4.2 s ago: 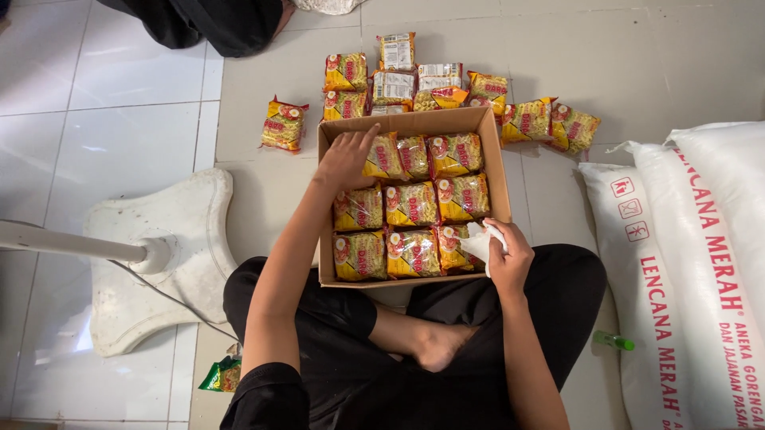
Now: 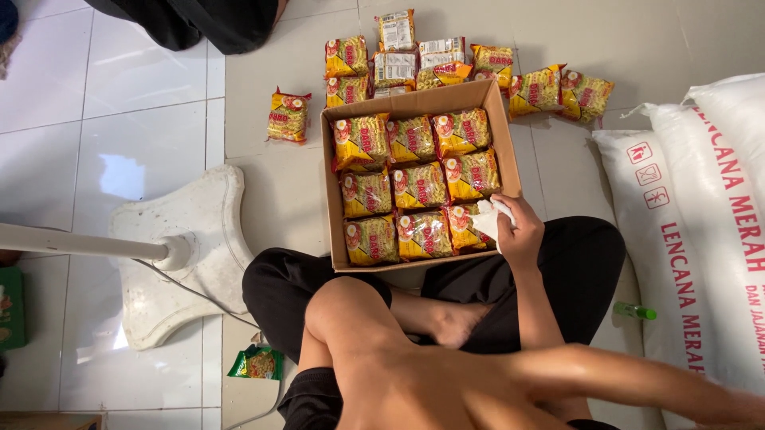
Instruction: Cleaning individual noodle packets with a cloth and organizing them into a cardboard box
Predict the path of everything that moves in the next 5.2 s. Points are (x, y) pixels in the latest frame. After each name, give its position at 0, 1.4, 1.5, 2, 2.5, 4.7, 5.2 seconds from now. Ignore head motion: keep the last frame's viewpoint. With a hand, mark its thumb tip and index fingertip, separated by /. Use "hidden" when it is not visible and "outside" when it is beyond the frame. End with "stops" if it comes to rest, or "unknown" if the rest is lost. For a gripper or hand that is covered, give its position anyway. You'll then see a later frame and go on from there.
white cloth: (491, 220) (493, 222) (492, 222) (492, 220) (493, 221) (489, 238) (487, 240)
yellow noodle packet: (287, 116) (287, 116) (287, 116) (291, 118) (293, 118) (216, 379) (216, 379)
right hand: (508, 210)/(493, 197) (510, 214)/(496, 203) (508, 212)/(495, 200) (505, 215)/(497, 202) (508, 218)/(497, 203) (502, 230)/(493, 217) (501, 231)/(492, 219)

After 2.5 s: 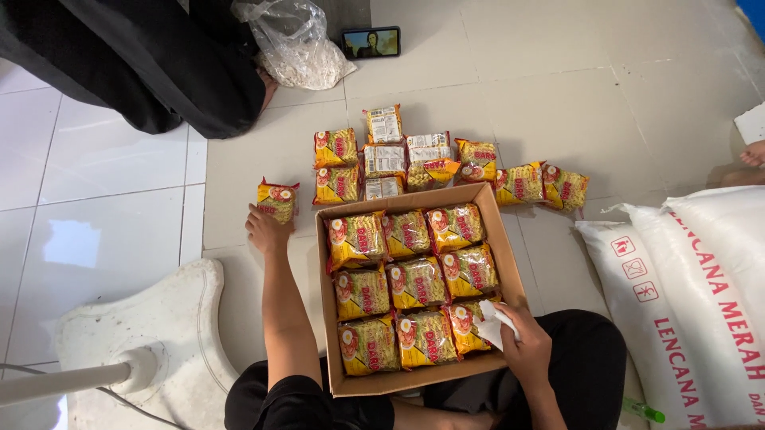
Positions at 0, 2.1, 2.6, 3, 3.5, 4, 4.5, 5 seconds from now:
white cloth: (494, 325) (490, 341) (489, 343) (491, 339) stops
yellow noodle packet: (276, 201) outside stops
yellow noodle packet: (433, 173) (433, 173) (433, 173) (433, 173) (433, 173) (428, 182) (429, 183) (405, 157)
right hand: (509, 322)/(496, 305) (503, 333)/(493, 319) stops

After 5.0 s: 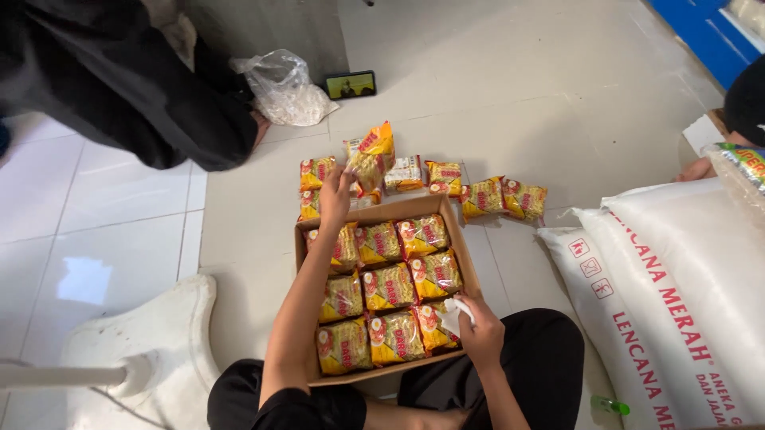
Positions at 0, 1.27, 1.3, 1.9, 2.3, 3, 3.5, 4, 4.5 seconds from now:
white cloth: (454, 315) (392, 304) (392, 304) (387, 329) (414, 296) (403, 295) (400, 302) (413, 292) (414, 298)
yellow noodle packet: (372, 158) (396, 306) (396, 305) (395, 312) stops
left hand: (349, 171)/(356, 180) (376, 329)/(383, 325) (376, 329)/(384, 328) (382, 331)/(386, 331) (391, 334)/(392, 340) (385, 332)/(389, 335) stops
right hand: (466, 310)/(456, 298) (392, 332)/(369, 326) (397, 327)/(374, 320) (393, 345)/(382, 334) (414, 310)/(410, 299) (416, 312)/(398, 297) (410, 321)/(388, 305) (416, 308)/(407, 288) (431, 312)/(412, 306)

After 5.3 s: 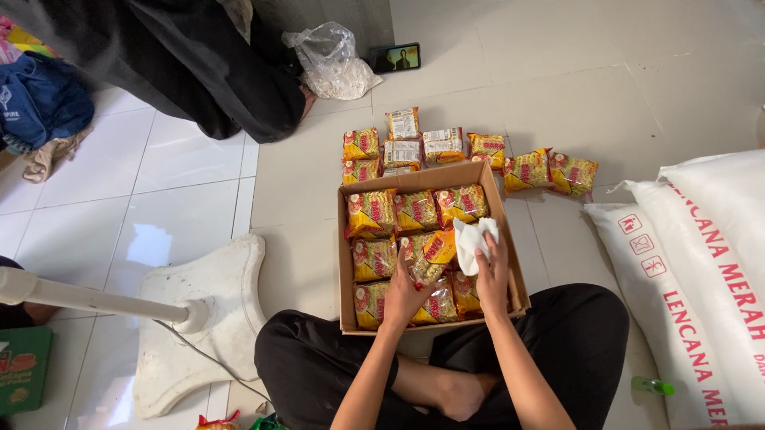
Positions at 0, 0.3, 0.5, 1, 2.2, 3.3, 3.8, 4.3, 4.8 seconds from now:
white cloth: (475, 242) (453, 244) (446, 240) (426, 257) (439, 251) (424, 261) (428, 254) (444, 248) (430, 250)
left hand: (443, 284)/(402, 249) (438, 279)/(411, 258) (432, 276)/(407, 268) (427, 273)/(411, 283) (404, 264)/(396, 266) (406, 265)/(395, 265) (407, 261)/(397, 263) stops
right hand: (480, 247)/(487, 230) (449, 257)/(460, 231) (444, 263)/(451, 232) (429, 284)/(420, 258) (445, 268)/(445, 248) (428, 280)/(418, 265) (441, 273)/(425, 258) (454, 264)/(441, 248) (428, 292)/(414, 247)

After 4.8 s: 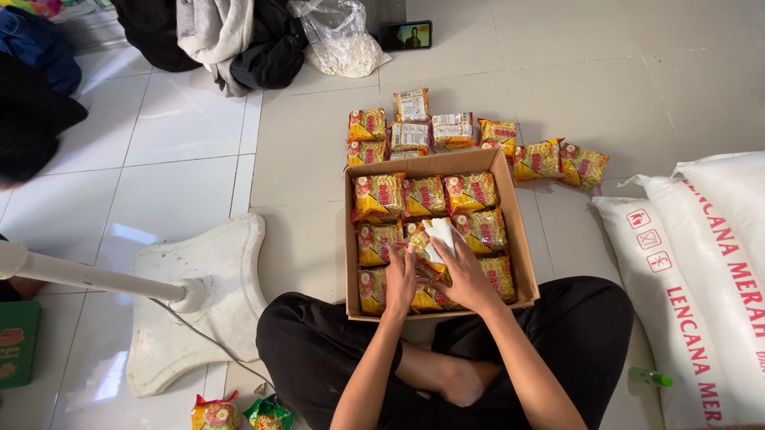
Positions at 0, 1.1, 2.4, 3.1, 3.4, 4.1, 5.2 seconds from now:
white cloth: (440, 239) (489, 229) (458, 254) (470, 237) (449, 236) stops
left hand: (410, 247)/(406, 247) (427, 255)/(425, 255) (401, 254)/(401, 256) (416, 256)/(402, 256) (421, 259)/(408, 257) (430, 264)/(418, 263) (433, 268)/(419, 245)
right hand: (436, 281)/(425, 235) (484, 242)/(494, 221) (470, 251)/(453, 254) (479, 251)/(480, 231) (450, 264)/(447, 233) (460, 260)/(450, 233) (456, 260)/(446, 238)

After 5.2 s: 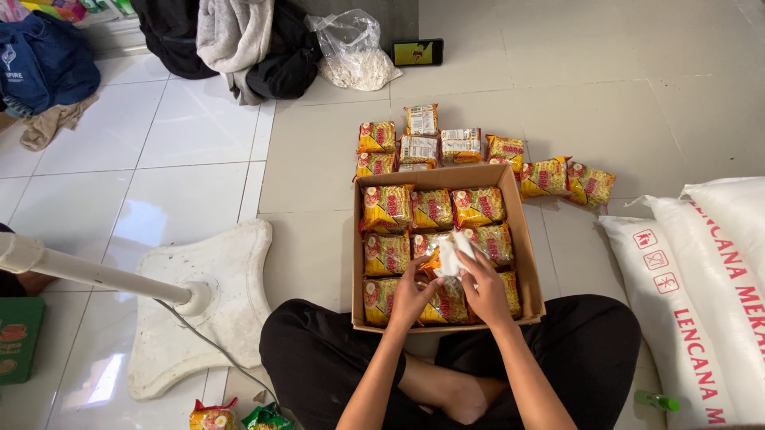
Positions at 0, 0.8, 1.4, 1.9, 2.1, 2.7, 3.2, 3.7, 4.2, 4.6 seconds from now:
right hand: (465, 271)/(455, 249) (461, 275)/(443, 255) (457, 276)/(447, 254) (449, 280)/(441, 257) (455, 276)/(460, 244) (448, 274)/(455, 246) (443, 275)/(456, 248) (447, 272)/(457, 247) (447, 273)/(458, 247) (442, 281)/(442, 260)

